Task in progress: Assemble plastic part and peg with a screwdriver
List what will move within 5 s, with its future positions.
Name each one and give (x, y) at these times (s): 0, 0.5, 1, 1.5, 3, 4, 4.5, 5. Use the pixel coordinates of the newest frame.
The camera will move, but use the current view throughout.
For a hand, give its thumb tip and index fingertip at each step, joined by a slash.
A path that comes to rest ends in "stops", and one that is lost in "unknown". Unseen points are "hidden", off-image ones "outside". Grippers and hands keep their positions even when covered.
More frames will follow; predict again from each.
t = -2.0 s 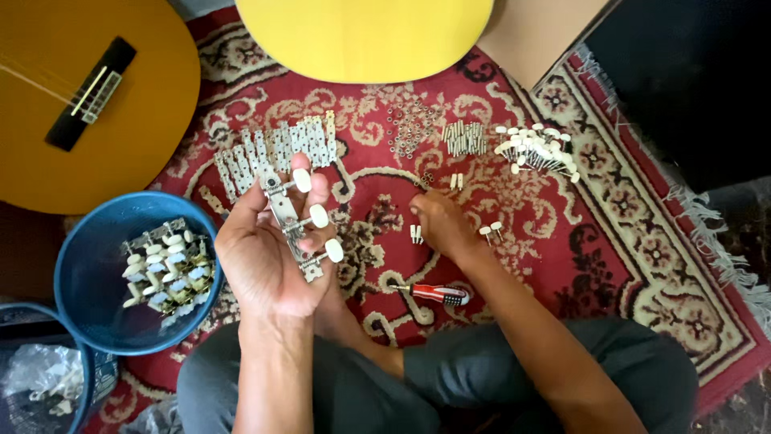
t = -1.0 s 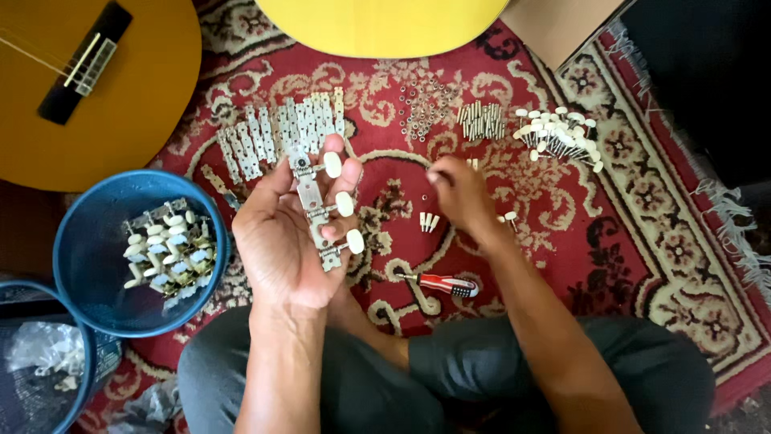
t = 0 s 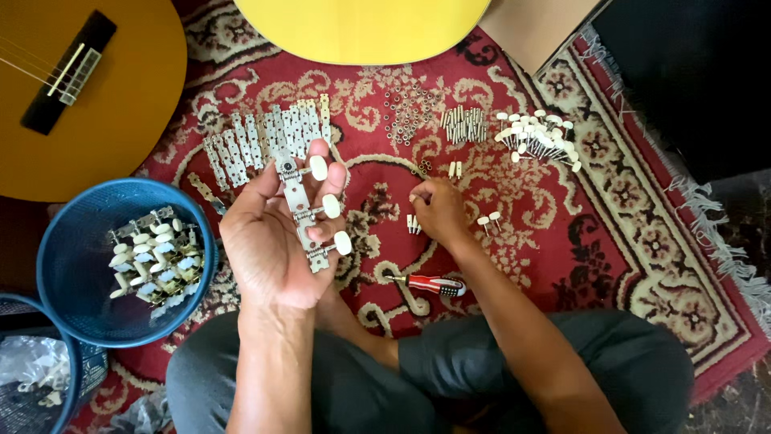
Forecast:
metal tuning machine plate with three white knobs: (304, 211) (312, 207) (338, 204) (376, 215) outside (453, 353) (412, 308) (446, 261)
white plastic roller peg: (459, 170) (459, 170) (459, 170) (470, 177) (485, 403) (465, 314) (416, 264) (466, 210)
left hand: (273, 169)/(295, 161) (282, 165)/(323, 148) (318, 184)/(336, 133) (385, 218)/(383, 133) (468, 432)/(468, 409) (448, 339)/(454, 327) (403, 291)/(414, 280) (442, 233)/(453, 224)
right hand: (415, 196)/(412, 202) (438, 187)/(430, 183) (460, 178)/(458, 152) (466, 184)/(472, 175) (480, 418)/(471, 402) (459, 333)/(446, 315) (430, 291)/(416, 282) (463, 248)/(449, 234)

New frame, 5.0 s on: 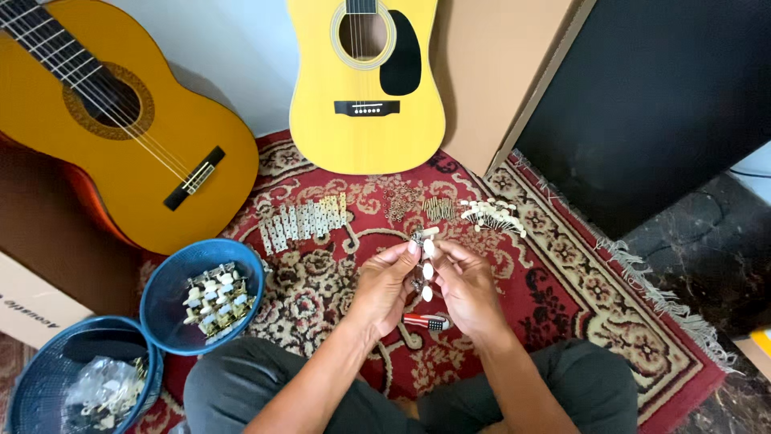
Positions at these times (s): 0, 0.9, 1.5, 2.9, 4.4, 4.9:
metal tuning machine plate with three white knobs: (422, 263) (423, 265) (409, 273) (373, 243) (418, 270) (419, 271)
tiny metal screw: hidden hidden hidden (405, 259) (418, 270) (419, 273)
left hand: (417, 244)/(425, 243) (422, 283)/(420, 257) (419, 290)/(417, 262) (378, 250)/(370, 235) (419, 287)/(421, 267) (423, 284)/(424, 268)
right hand: (430, 252)/(422, 246) (424, 279)/(421, 264) (416, 287)/(412, 275) (408, 265)/(405, 261) (424, 274)/(418, 268) (424, 278)/(421, 273)

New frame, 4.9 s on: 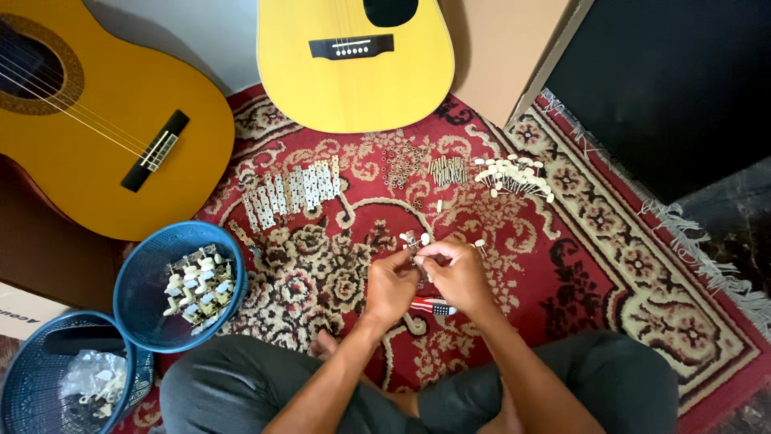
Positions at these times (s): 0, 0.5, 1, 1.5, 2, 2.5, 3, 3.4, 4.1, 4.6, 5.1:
metal tuning machine plate with three white knobs: (416, 253) (415, 257) (399, 248) (394, 247) (402, 251) (402, 251) (403, 252) (397, 247) (387, 236) stops
screwdriver with stars-and-stripes handle: (429, 306) (429, 306) (429, 306) (457, 249) (431, 252) (427, 255) (427, 256) (424, 259) (419, 264) (426, 264) (425, 268)
left hand: (420, 269)/(422, 249) (431, 268)/(426, 257) (412, 256)/(406, 241) (404, 256)/(399, 240) (415, 261)/(410, 246) (414, 262)/(410, 246) (414, 264)/(411, 248) (405, 265)/(400, 245) (383, 253)/(382, 233) stops
right hand: (421, 262)/(417, 255) (425, 261)/(418, 252) (440, 286)/(441, 274) (469, 266)/(461, 250) (457, 264)/(435, 246) (451, 267)/(430, 253) (450, 266)/(429, 255) (437, 265)/(426, 257) (432, 278)/(420, 268) (425, 278)/(431, 259) (422, 286)/(432, 261)

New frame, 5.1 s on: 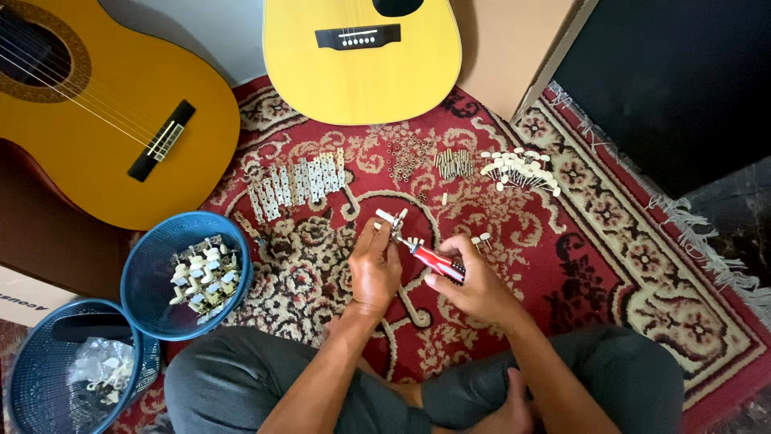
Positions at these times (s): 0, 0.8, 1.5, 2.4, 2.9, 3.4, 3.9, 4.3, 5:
right hand: (430, 277)/(439, 252) (443, 258)/(430, 257) (432, 269)/(434, 257) (433, 277)/(437, 264) (428, 280)/(439, 260) (429, 268)/(431, 255) (424, 279)/(430, 260) (436, 258)/(425, 264) (427, 262)/(429, 256)

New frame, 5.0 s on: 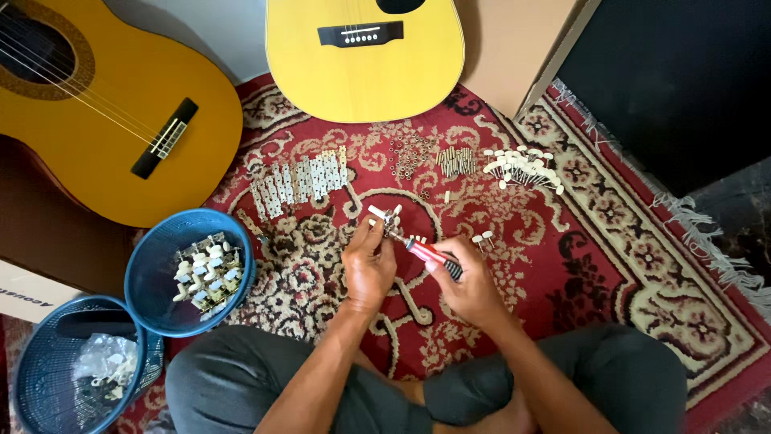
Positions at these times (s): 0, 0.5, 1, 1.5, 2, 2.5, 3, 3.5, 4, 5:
right hand: (429, 260)/(430, 254) (430, 265)/(429, 262) (435, 260)/(431, 255) (440, 261)/(431, 265) (440, 260)/(433, 274) (440, 259)/(432, 274) (440, 253)/(430, 262) (444, 250)/(432, 250) (437, 260)/(445, 243) (456, 243)/(452, 242)

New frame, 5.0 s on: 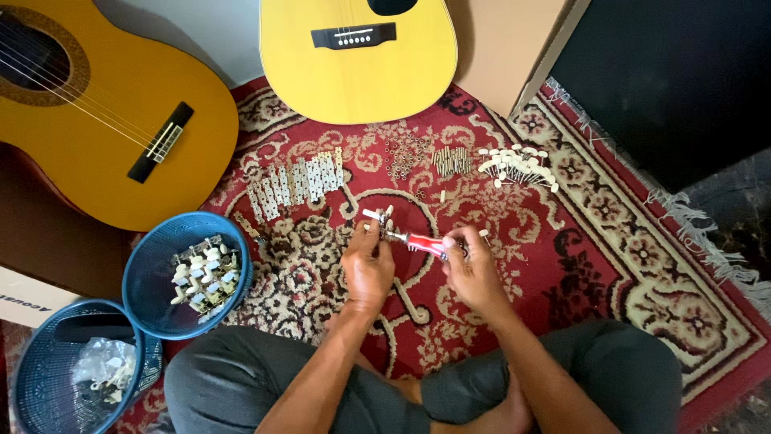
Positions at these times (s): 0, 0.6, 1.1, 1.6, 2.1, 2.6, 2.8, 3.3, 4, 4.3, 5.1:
left hand: (383, 243)/(381, 221) (380, 242)/(377, 221) (384, 243)/(382, 219) (382, 242)/(368, 212) (379, 244)/(367, 211) (384, 238)/(381, 214) (383, 238)/(379, 214) (380, 241)/(366, 210) stops
right hand: (451, 242)/(447, 241) (438, 259)/(445, 245) (436, 252)/(442, 234) (442, 249)/(442, 236) (430, 253)/(429, 237) (438, 250)/(431, 246) (429, 257)/(432, 238) (433, 259)/(435, 240) (439, 248)/(439, 233) (452, 235)/(437, 245) (448, 241)/(431, 250)

